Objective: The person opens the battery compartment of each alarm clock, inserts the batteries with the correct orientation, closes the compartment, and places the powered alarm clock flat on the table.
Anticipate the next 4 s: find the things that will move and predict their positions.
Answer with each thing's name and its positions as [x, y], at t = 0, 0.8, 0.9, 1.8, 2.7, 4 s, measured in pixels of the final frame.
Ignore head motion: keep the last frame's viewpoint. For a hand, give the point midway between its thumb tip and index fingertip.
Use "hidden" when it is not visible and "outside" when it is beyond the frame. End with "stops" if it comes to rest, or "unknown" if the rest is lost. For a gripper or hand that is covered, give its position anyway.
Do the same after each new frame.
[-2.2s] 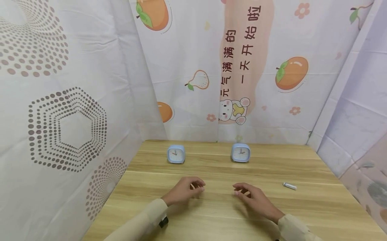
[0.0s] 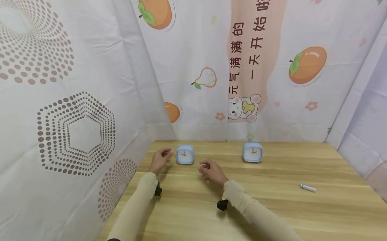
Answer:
light blue square alarm clock: [185, 155] [185, 155] [185, 155] [184, 155] [185, 156] [198, 163]
left hand: [169, 152] [172, 152] [172, 152] [176, 153] [176, 152] [189, 159]
right hand: [198, 167] [193, 162] [193, 162] [190, 161] [190, 161] [204, 166]

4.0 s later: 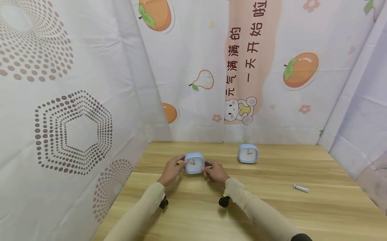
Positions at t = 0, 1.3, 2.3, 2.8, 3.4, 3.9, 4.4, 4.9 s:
light blue square alarm clock: [195, 163] [215, 174] [231, 184] [235, 187] stops
left hand: [186, 160] [206, 170] [223, 180] [227, 183] [227, 185] stops
right hand: [201, 167] [221, 178] [238, 190] [241, 193] [242, 195] [243, 195] [245, 190] [245, 188]

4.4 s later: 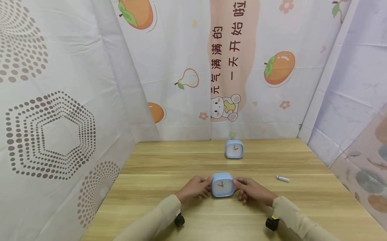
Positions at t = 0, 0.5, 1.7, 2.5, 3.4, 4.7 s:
light blue square alarm clock: [223, 185] [223, 184] [222, 192] stops
left hand: [212, 184] [214, 183] [216, 195] [214, 195] [216, 191] [218, 197]
right hand: [232, 185] [232, 183] [229, 194] [228, 190] [226, 193] [227, 190]

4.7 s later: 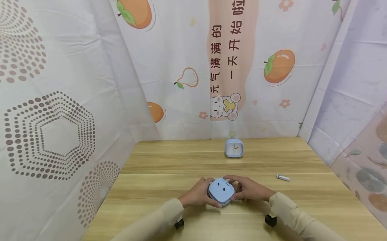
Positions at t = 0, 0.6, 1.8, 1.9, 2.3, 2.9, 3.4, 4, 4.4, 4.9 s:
light blue battery cover: [226, 185] [228, 188] [226, 197] [226, 198] [225, 198] [225, 202] [225, 202] [222, 203] stops
left hand: [218, 196] [212, 192] [211, 191] [211, 191] [211, 190] [218, 198] stops
right hand: [227, 189] [232, 190] [231, 196] [232, 196] [233, 196] [234, 195] [229, 196] [224, 205] stops

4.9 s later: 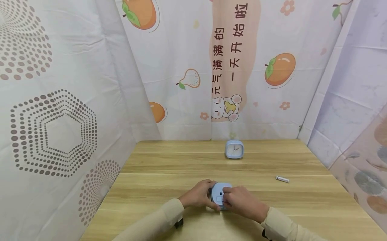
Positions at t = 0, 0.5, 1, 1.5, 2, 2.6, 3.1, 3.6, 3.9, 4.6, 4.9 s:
light blue battery cover: [221, 202] [220, 202] [220, 199] [221, 199] [222, 199] [223, 196] [225, 193] [227, 192] [231, 191] [239, 193] [243, 194]
right hand: [226, 207] [226, 208] [225, 206] [224, 204] [223, 202] [223, 198] [226, 196] [230, 194] [233, 193] [241, 193] [245, 195]

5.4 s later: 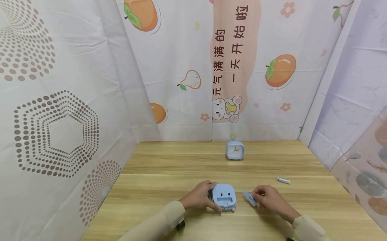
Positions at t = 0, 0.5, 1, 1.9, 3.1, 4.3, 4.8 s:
light blue battery cover: [250, 199] [253, 201] [257, 203] [259, 203] hidden [259, 204] [259, 204]
right hand: [252, 199] [256, 201] [259, 203] [262, 203] [232, 203] [252, 188] [267, 181]

